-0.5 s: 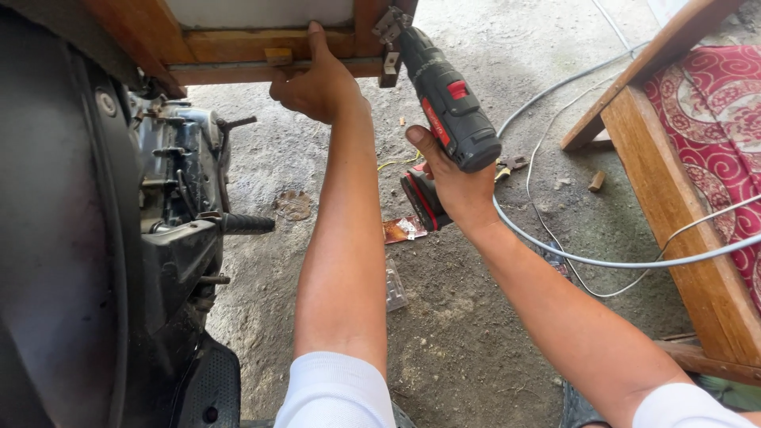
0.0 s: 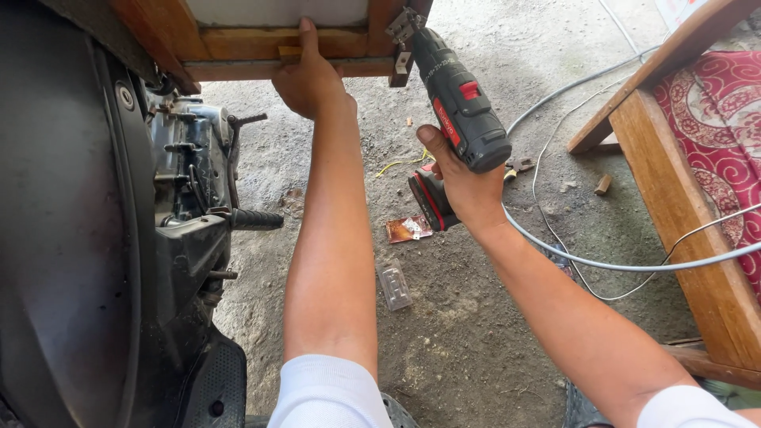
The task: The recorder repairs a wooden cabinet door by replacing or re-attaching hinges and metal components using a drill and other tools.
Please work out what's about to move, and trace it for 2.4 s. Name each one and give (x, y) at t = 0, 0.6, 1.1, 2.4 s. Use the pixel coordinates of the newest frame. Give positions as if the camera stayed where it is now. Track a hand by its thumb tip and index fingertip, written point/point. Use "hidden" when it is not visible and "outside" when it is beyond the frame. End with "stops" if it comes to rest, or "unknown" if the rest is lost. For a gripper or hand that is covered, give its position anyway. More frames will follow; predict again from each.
left hand: (302, 21)/(300, 55) (308, 27)/(298, 57) (312, 28)/(289, 56) (315, 30)/(298, 50)

